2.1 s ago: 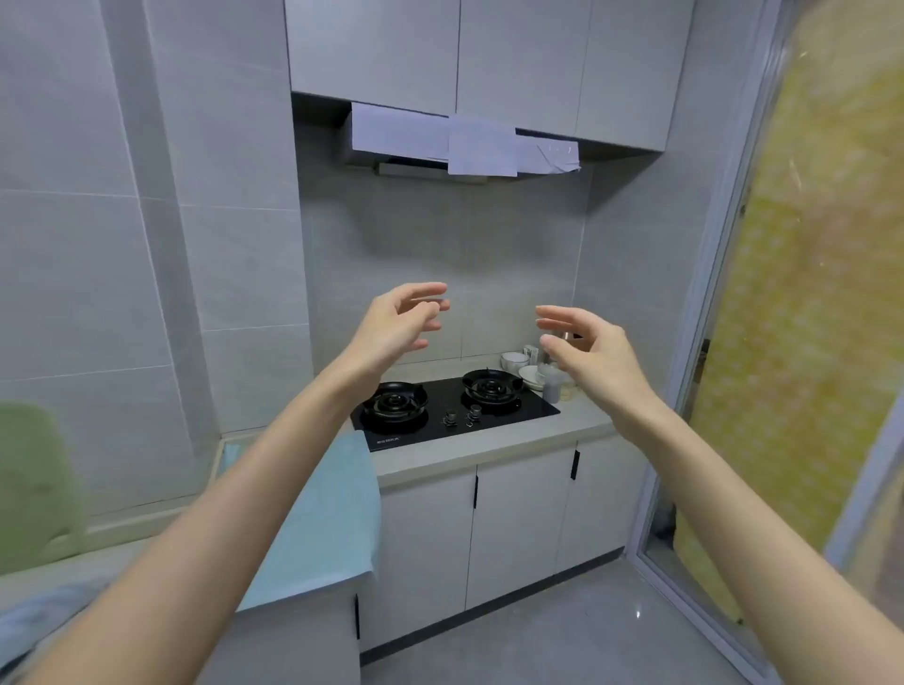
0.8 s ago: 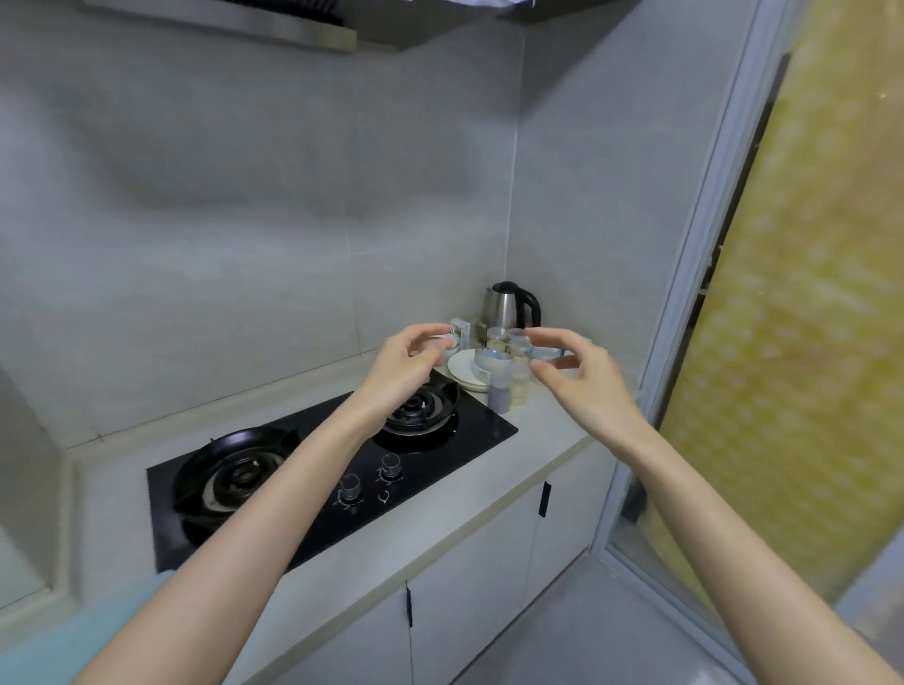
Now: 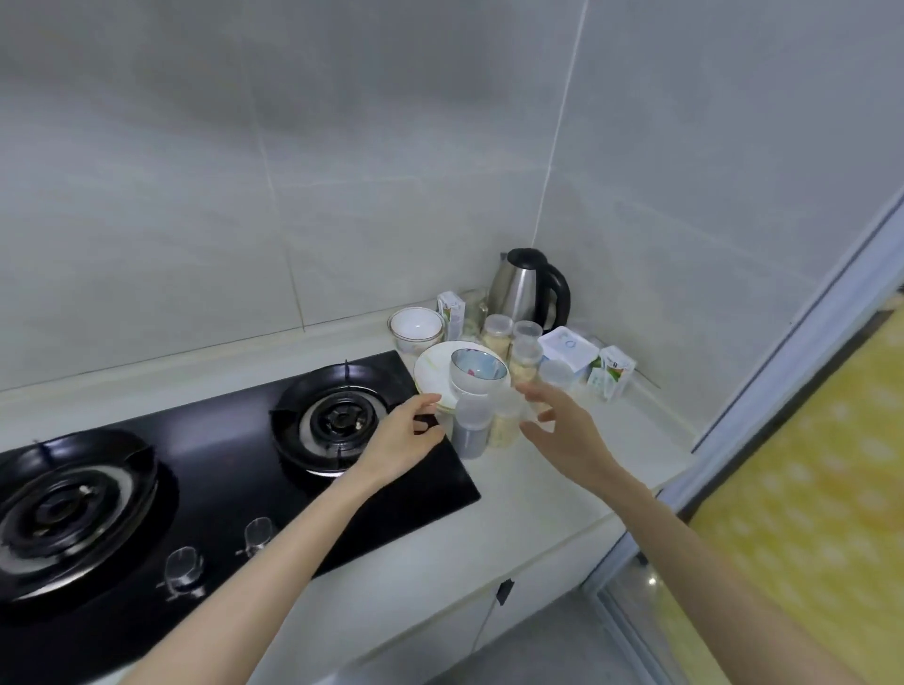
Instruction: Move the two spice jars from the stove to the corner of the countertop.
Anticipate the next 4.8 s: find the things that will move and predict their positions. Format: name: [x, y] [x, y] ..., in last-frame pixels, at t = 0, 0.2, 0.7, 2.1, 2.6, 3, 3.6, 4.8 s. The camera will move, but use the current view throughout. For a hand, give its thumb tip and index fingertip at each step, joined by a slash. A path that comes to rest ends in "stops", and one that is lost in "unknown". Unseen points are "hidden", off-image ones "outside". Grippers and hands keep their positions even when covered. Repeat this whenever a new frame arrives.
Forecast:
clear jar of dark spice: [470, 427] [470, 427] [470, 422] [363, 646] hidden hidden hidden hidden
clear jar of pale flakes: [504, 418] [504, 418] [501, 411] [395, 519] outside hidden hidden hidden
left hand: [441, 431]/[438, 397] [466, 430]/[451, 392] [493, 428]/[472, 394] [422, 615]/[335, 639] unknown
right hand: [525, 426]/[518, 390] [521, 414]/[515, 382] [513, 421]/[495, 389] [417, 531]/[372, 494] unknown

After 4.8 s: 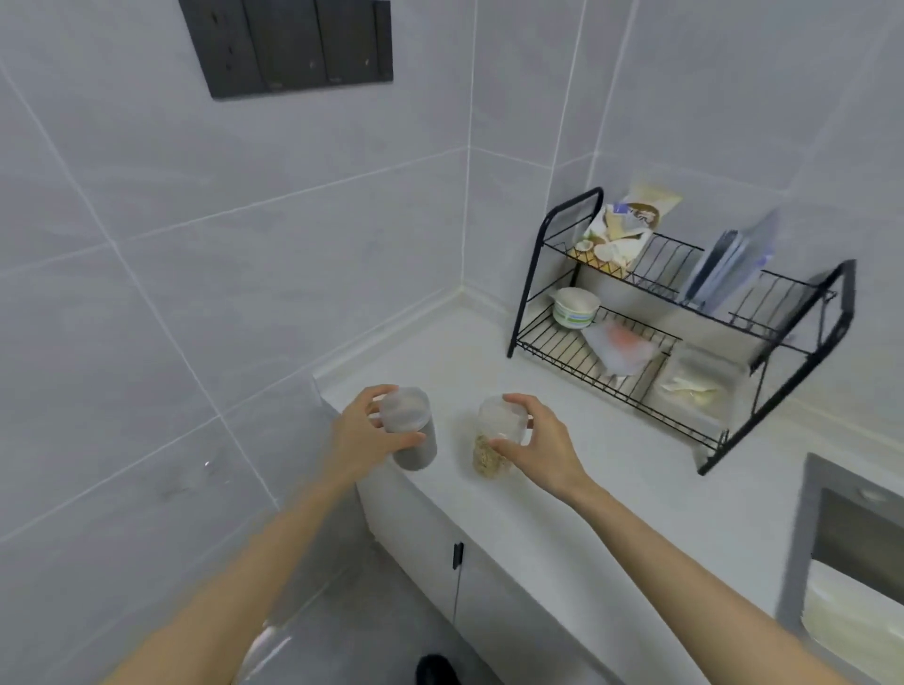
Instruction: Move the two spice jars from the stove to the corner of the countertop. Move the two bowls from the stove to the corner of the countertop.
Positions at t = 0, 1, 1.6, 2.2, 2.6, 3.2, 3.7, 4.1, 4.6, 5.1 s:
clear jar of dark spice: [410, 428] [454, 322] [461, 305] [454, 306] stops
clear jar of pale flakes: [496, 436] [480, 337] [482, 322] stops
left hand: [425, 436]/[399, 389] [452, 319]/[451, 297] [460, 295]/[456, 275] [501, 335]/[512, 328] [690, 470]/[714, 460] unknown
right hand: [488, 443]/[502, 399] [467, 323]/[484, 302] [478, 306]/[490, 291] [541, 360]/[539, 344] [752, 553]/[757, 517] unknown

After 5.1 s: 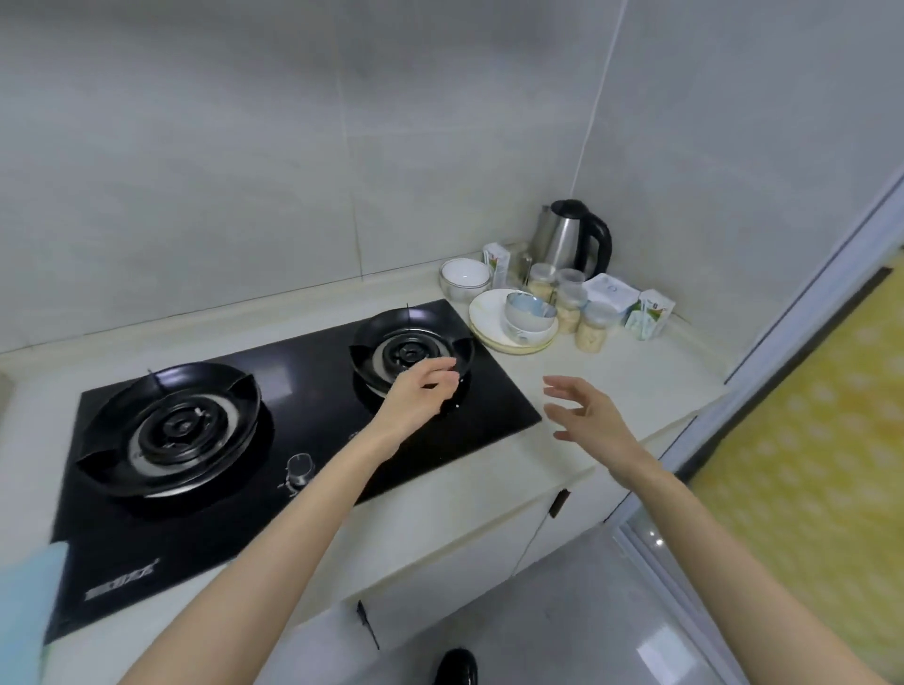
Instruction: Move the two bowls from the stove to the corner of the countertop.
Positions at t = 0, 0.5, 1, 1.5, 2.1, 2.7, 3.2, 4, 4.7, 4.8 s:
two stacked bowls, top one blue floral: [528, 316] [528, 316] [526, 316] [524, 311] [448, 290] [256, 593] hidden hidden hidden hidden
left hand: [456, 377]/[459, 360] [493, 302]/[490, 298] [506, 299]/[504, 307] [505, 294]/[509, 308] [430, 278]/[430, 290] outside/[194, 663] unknown
right hand: [547, 402]/[544, 378] [572, 312]/[570, 308] [549, 311]/[542, 308] [550, 306]/[542, 299] [475, 269]/[458, 272] [286, 522]/[267, 540] unknown

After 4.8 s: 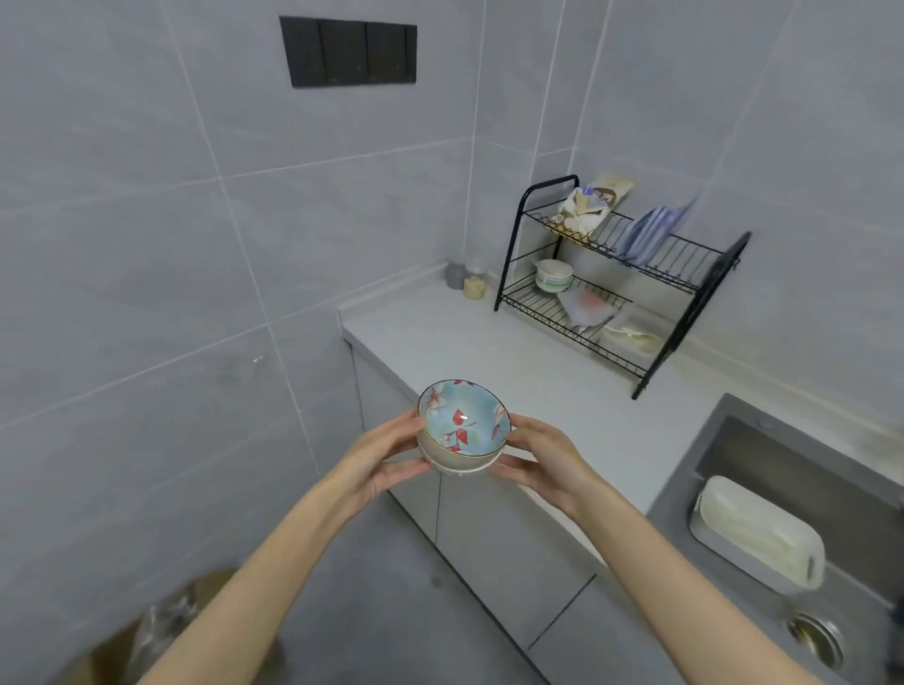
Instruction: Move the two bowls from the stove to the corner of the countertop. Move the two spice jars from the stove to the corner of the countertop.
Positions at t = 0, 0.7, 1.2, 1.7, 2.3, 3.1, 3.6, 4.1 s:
two stacked bowls, top one blue floral: [463, 425] [436, 296] [438, 275] [438, 273] [436, 273] [436, 273] hidden hidden
left hand: [429, 423]/[434, 415] [420, 288]/[419, 288] [422, 272]/[427, 270] [424, 275]/[427, 276] [421, 279]/[425, 278] [550, 317]/[563, 320] [835, 612]/[862, 622] unknown
right hand: [499, 441]/[488, 422] [454, 304]/[453, 304] [453, 282]/[455, 279] [446, 277]/[447, 272] [459, 282]/[463, 280] [586, 346]/[587, 341] outside unknown

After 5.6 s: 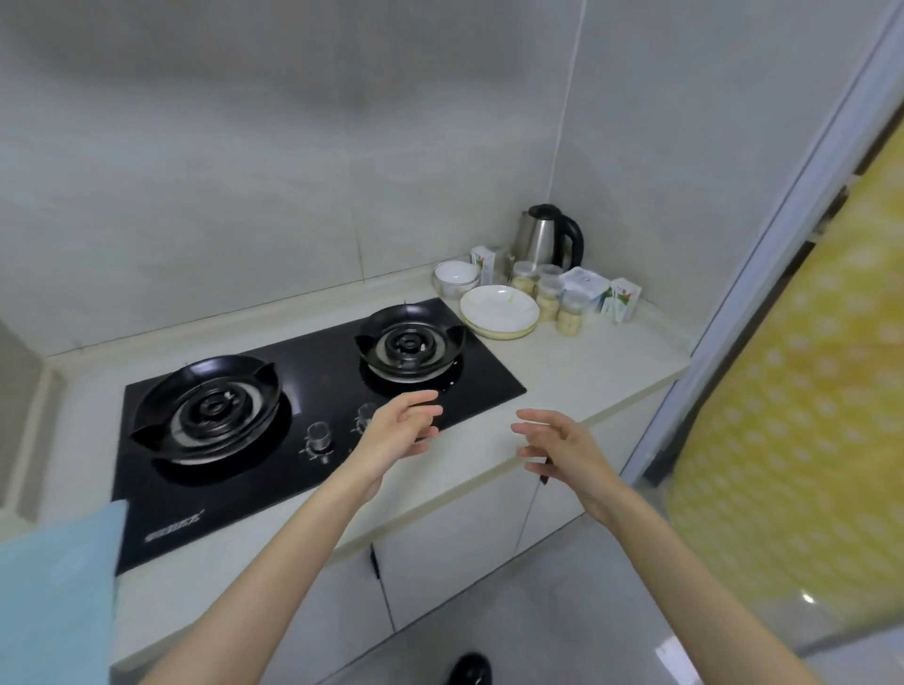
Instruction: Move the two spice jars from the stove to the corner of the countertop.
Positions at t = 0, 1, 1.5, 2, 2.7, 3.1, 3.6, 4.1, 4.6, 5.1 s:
clear jar of oat flakes: [548, 297] [548, 297] [549, 294] [537, 273] [458, 324] [422, 567] hidden hidden hidden hidden
clear jar of oat flakes: [572, 312] [582, 283] [584, 283] [588, 264] [503, 284] [457, 454] hidden hidden hidden hidden
left hand: [426, 410]/[438, 391] [549, 286]/[535, 273] [572, 287]/[558, 272] [556, 262]/[534, 250] [477, 303]/[435, 298] [438, 532]/[349, 567] unknown
right hand: [531, 430]/[519, 415] [581, 299]/[576, 283] [579, 309]/[574, 297] [584, 286]/[580, 276] [489, 295]/[465, 269] [433, 468]/[376, 432] unknown

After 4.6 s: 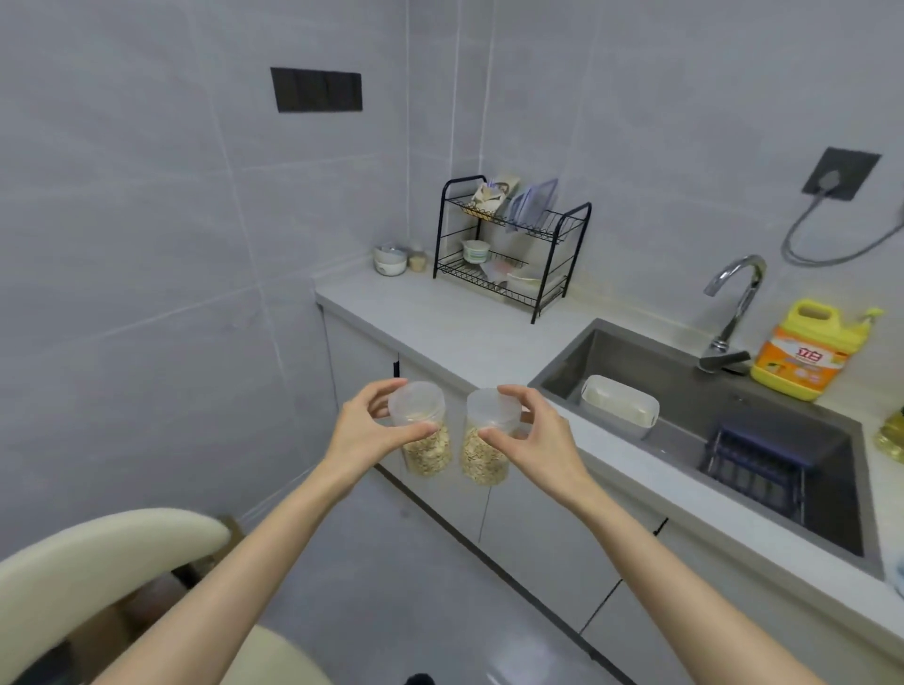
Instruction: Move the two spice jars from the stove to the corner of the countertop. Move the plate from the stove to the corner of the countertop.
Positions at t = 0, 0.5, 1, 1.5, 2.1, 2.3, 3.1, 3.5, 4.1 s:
clear jar of oat flakes: [421, 428] [393, 300] [390, 265] [371, 253] [362, 234] [363, 241] [362, 225] hidden hidden
clear jar of oat flakes: [489, 436] [446, 309] [428, 278] [416, 266] [413, 260] [413, 261] [412, 262] [412, 262] hidden
left hand: [435, 429]/[411, 379] [404, 305]/[387, 283] [398, 268]/[385, 255] [380, 261]/[368, 250] [368, 253]/[366, 236] [370, 255]/[369, 243] [429, 233]/[436, 229] [528, 272]/[542, 266] [738, 406]/[773, 411]
right hand: [481, 428]/[497, 385] [438, 299]/[451, 277] [421, 270]/[432, 256] [409, 260]/[422, 249] [406, 255]/[418, 248] [408, 255]/[416, 248] [463, 251]/[464, 245] [556, 301]/[563, 293] [740, 485]/[772, 479]

